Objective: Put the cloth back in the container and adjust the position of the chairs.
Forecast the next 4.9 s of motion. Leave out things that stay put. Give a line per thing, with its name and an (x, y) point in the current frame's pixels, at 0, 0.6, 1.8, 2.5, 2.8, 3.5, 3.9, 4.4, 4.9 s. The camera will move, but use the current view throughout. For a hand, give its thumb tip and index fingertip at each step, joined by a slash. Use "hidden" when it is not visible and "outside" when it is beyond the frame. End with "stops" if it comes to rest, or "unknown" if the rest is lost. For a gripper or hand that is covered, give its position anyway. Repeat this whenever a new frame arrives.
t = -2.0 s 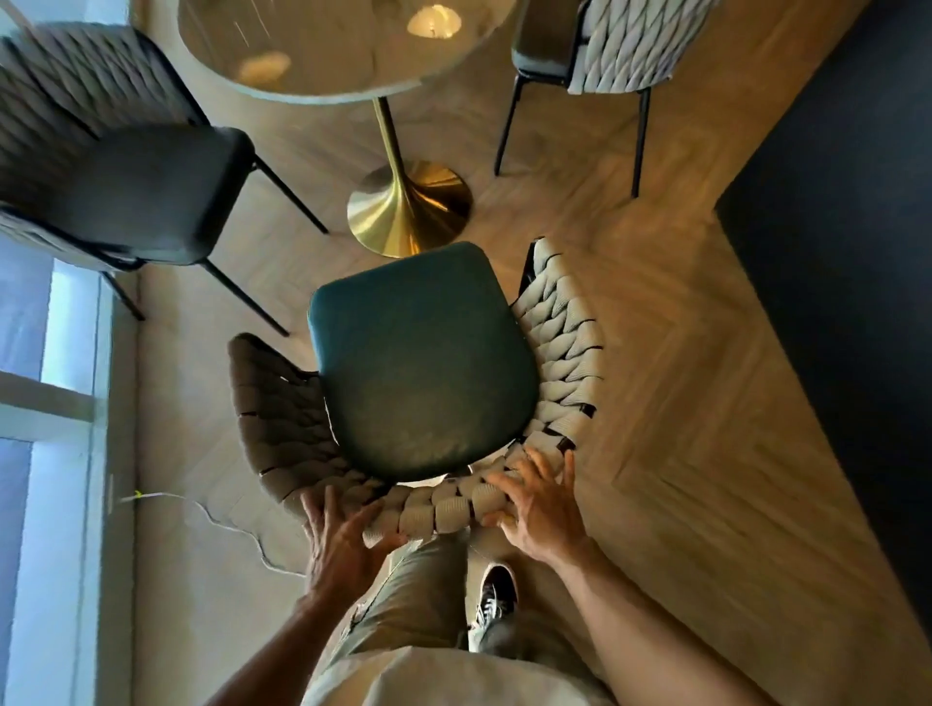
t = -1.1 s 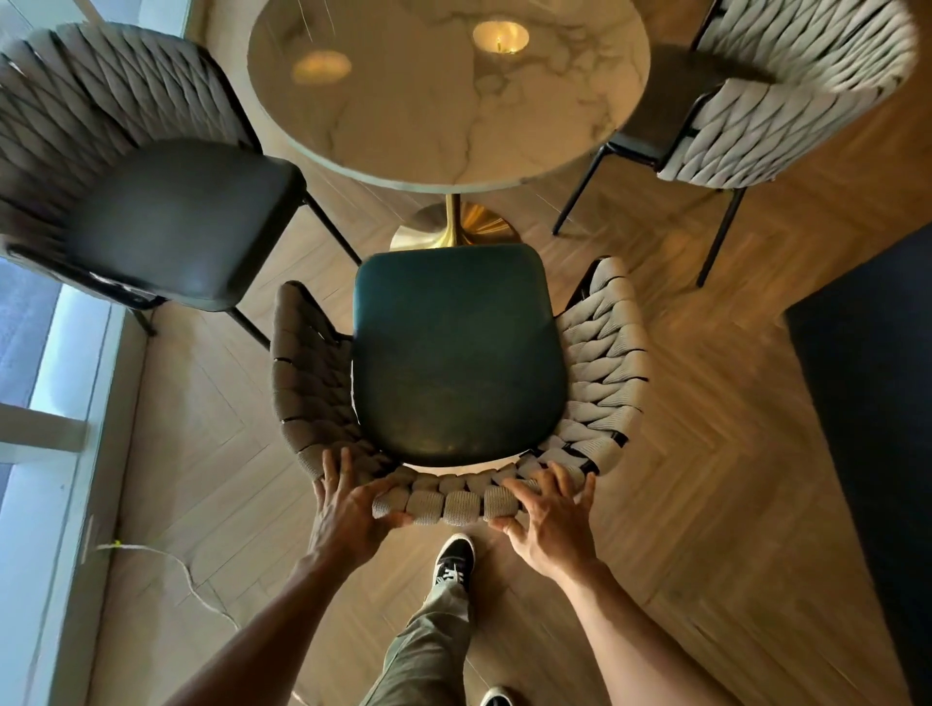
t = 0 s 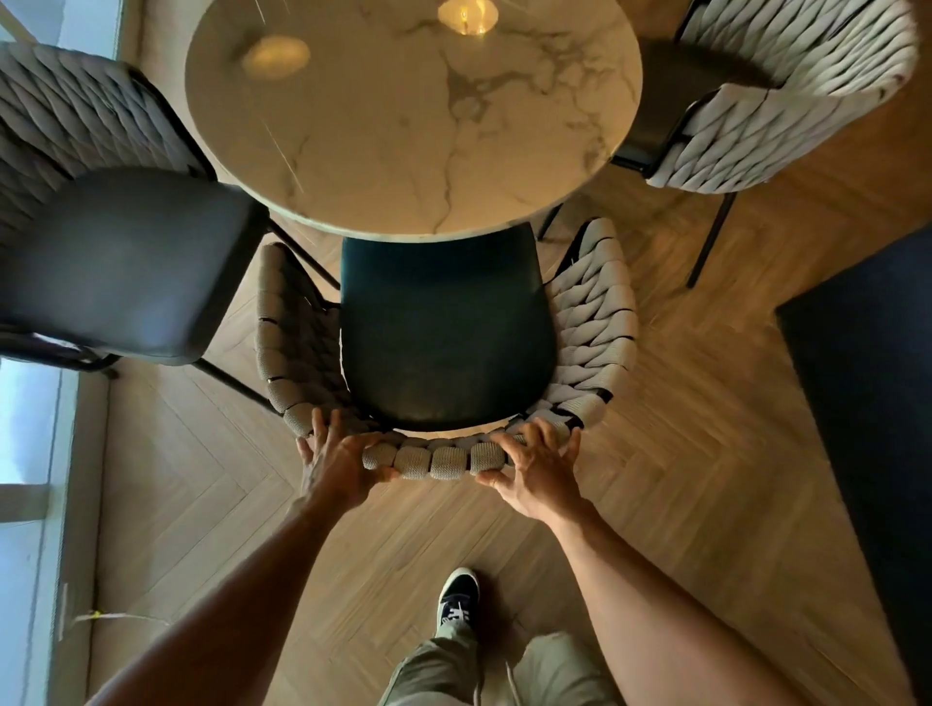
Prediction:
woven chair with green seat: (446, 329) (613, 190) stops
woven chair with gray seat: (699, 102) (699, 102) (699, 102) (692, 96) (684, 108) (663, 130) (667, 129) (654, 139) (609, 163)
left hand: (393, 472)/(387, 431) (634, 450)/(638, 433) (819, 127)/(800, 107) (831, 107)/(780, 102) (856, 104)/(794, 107) (857, 66)/(826, 97) (909, 15)/(862, 55) outside/(853, 60) (854, 26)/(809, 75)
right hand: (476, 475)/(491, 437) (736, 465)/(727, 460) (917, 136)/(904, 141) (880, 74)/(901, 78) (889, 76)/(893, 76) (899, 41)/(861, 42) (900, 0)/(854, 19) (865, 13)/(838, 23) (824, 27)/(797, 36)

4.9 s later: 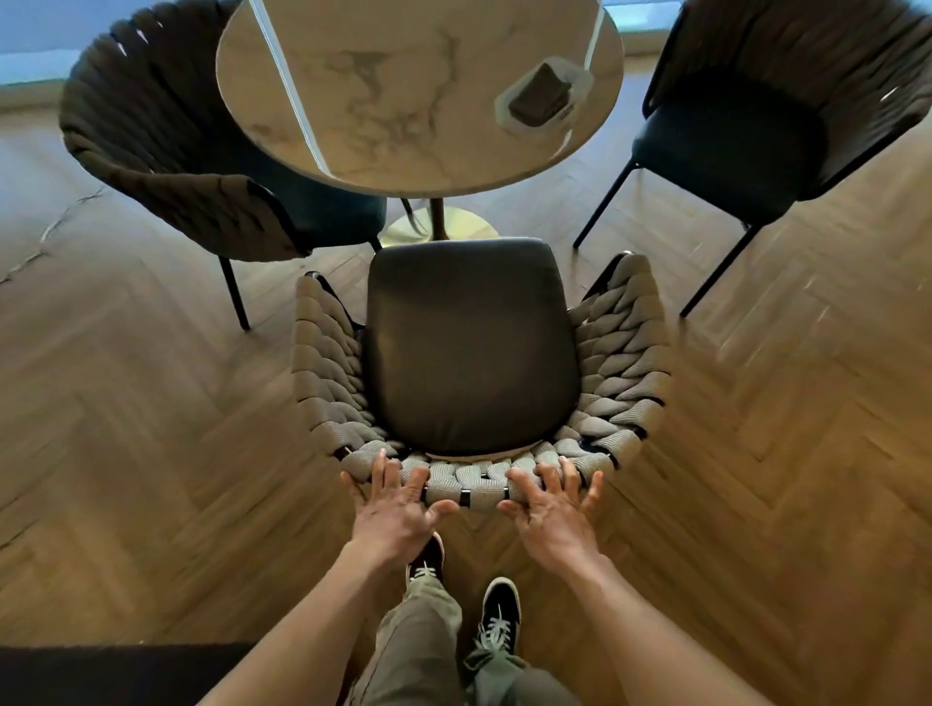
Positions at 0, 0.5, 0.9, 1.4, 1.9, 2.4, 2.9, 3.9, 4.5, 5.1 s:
woven chair with gray seat: (470, 346) (453, 309) (454, 310) (529, 255) stops
woven chair with green seat: (731, 143) (731, 143) (731, 143) (731, 143) (731, 143) (731, 143) (731, 143) (754, 124) (734, 115) (747, 98)
left hand: (455, 496)/(430, 465) (441, 432)/(423, 413) (446, 433)/(426, 412) (565, 405)/(552, 403) (782, 366)/(769, 365) (869, 256)/(876, 253) (930, 137)/(915, 141) outside/(910, 80) (861, 124)/(855, 107) (930, 66)/(884, 69)
right hand: (502, 494)/(506, 466) (488, 427)/(493, 404) (489, 430)/(499, 404) (628, 413)/(628, 410) (879, 398)/(870, 401) outside/(929, 298) outside outside/(923, 66) outside/(896, 94) (903, 25)/(865, 27)

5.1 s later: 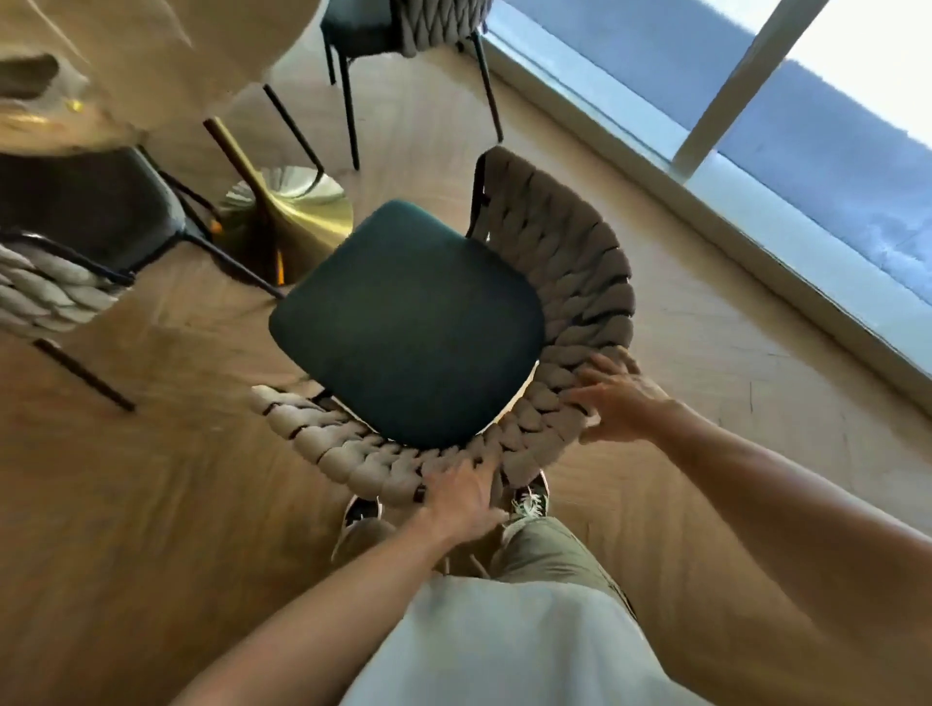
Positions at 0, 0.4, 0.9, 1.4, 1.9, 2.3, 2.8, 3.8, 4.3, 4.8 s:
woven chair with green seat: (411, 323) (418, 341) (420, 370) (398, 321) (362, 266) (336, 248) (325, 243) (350, 165) stops
left hand: (505, 510)/(491, 453) (483, 522)/(483, 468) (524, 547)/(472, 516) (468, 463)/(426, 442) (418, 362)/(376, 357) (389, 335)/(349, 328) (379, 344)/(341, 328) (508, 107)/(507, 111) outside/(490, 5) outside
right hand: (573, 437)/(554, 390) (572, 465)/(556, 421) (549, 524)/(533, 477) (497, 444)/(486, 411) (443, 349)/(433, 326) (411, 315)/(401, 295) (400, 313)/(389, 288) (561, 107)/(556, 109) outside outside

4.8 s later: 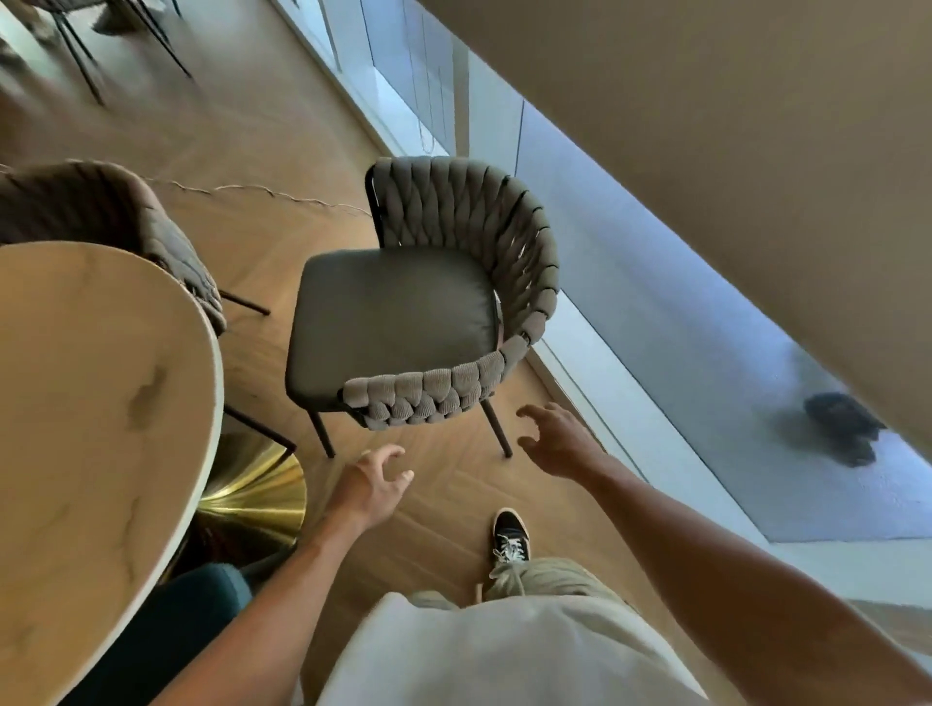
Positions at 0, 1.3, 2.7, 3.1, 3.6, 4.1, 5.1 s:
woven chair with gray seat: (393, 320) (384, 395) (380, 410) (345, 414) (338, 415) stops
left hand: (410, 470)/(402, 450) (504, 451)/(460, 448) (541, 323)/(527, 350) (502, 333)/(485, 357) (487, 332)/(484, 365) (454, 289)/(452, 312) (306, 183)/(306, 185)
right hand: (519, 439)/(516, 413) (547, 406)/(512, 399) (517, 284)/(507, 291) (486, 295)/(473, 302) (479, 295)/(450, 310) (429, 250)/(421, 253) (321, 148)/(316, 158)

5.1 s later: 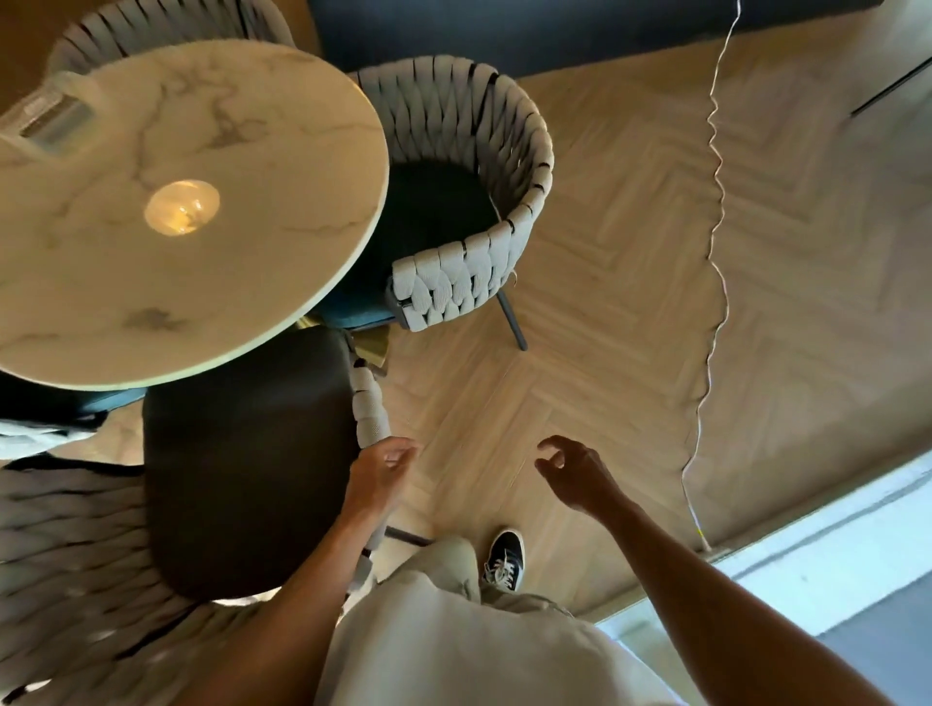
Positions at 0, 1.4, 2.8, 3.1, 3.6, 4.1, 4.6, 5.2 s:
woven chair with green seat: (419, 226) (434, 199) (440, 195) (441, 205) (448, 212) (452, 220) stops
woven chair with gray seat: (248, 466) (267, 460) (261, 456) (267, 448) (278, 452) (280, 450) (278, 448) (283, 441)
left hand: (417, 449)/(421, 447) (374, 382)/(350, 365) (387, 446)/(360, 445) (396, 435)/(367, 439) (416, 436)/(388, 435) (421, 435)/(390, 436) (414, 446)/(391, 436) (419, 446)/(394, 437)
right hand: (537, 458)/(533, 446) (420, 278)/(390, 259) (478, 237)/(467, 226) (476, 254)/(465, 240) (477, 264)/(474, 249) (480, 273)/(477, 257) (492, 267)/(497, 251) (501, 257)/(505, 241)

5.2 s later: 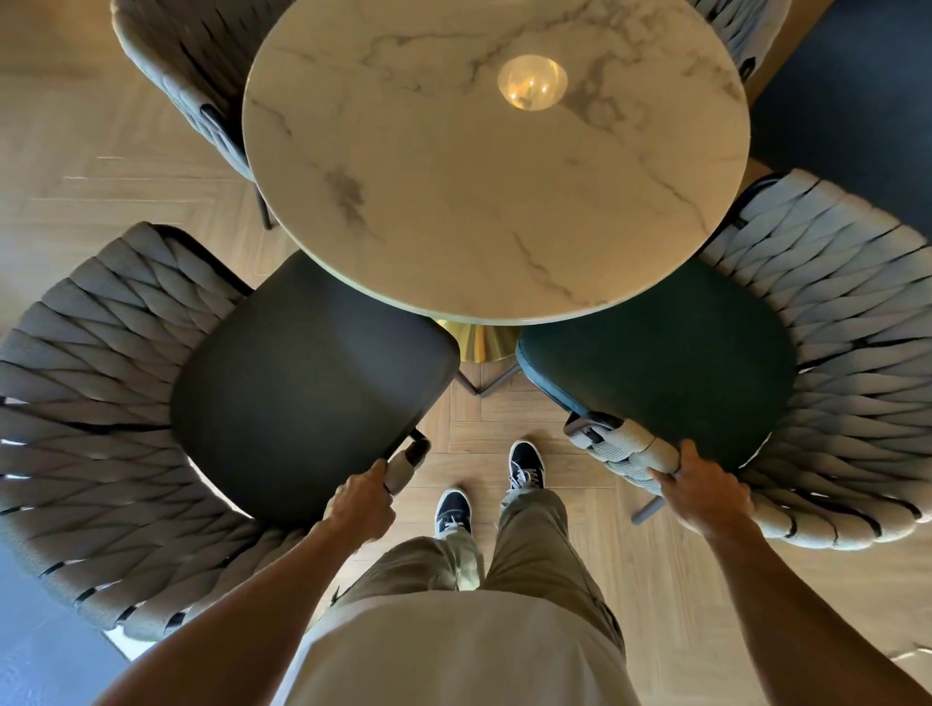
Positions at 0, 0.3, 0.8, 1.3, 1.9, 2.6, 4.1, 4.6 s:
woven chair with gray seat: (306, 390) (301, 385) (299, 386) (304, 385) (472, 364) stops
left hand: (389, 508)/(386, 474) (383, 508)/(384, 474) (381, 507)/(382, 477) (395, 518)/(381, 475) (731, 676)/(718, 631) outside outside (858, 164)/(827, 158)
right hand: (654, 468)/(679, 458) (643, 469)/(673, 457) (643, 471)/(677, 449) (656, 492)/(679, 457) (860, 698)/(848, 667) outside outside outside/(913, 93)

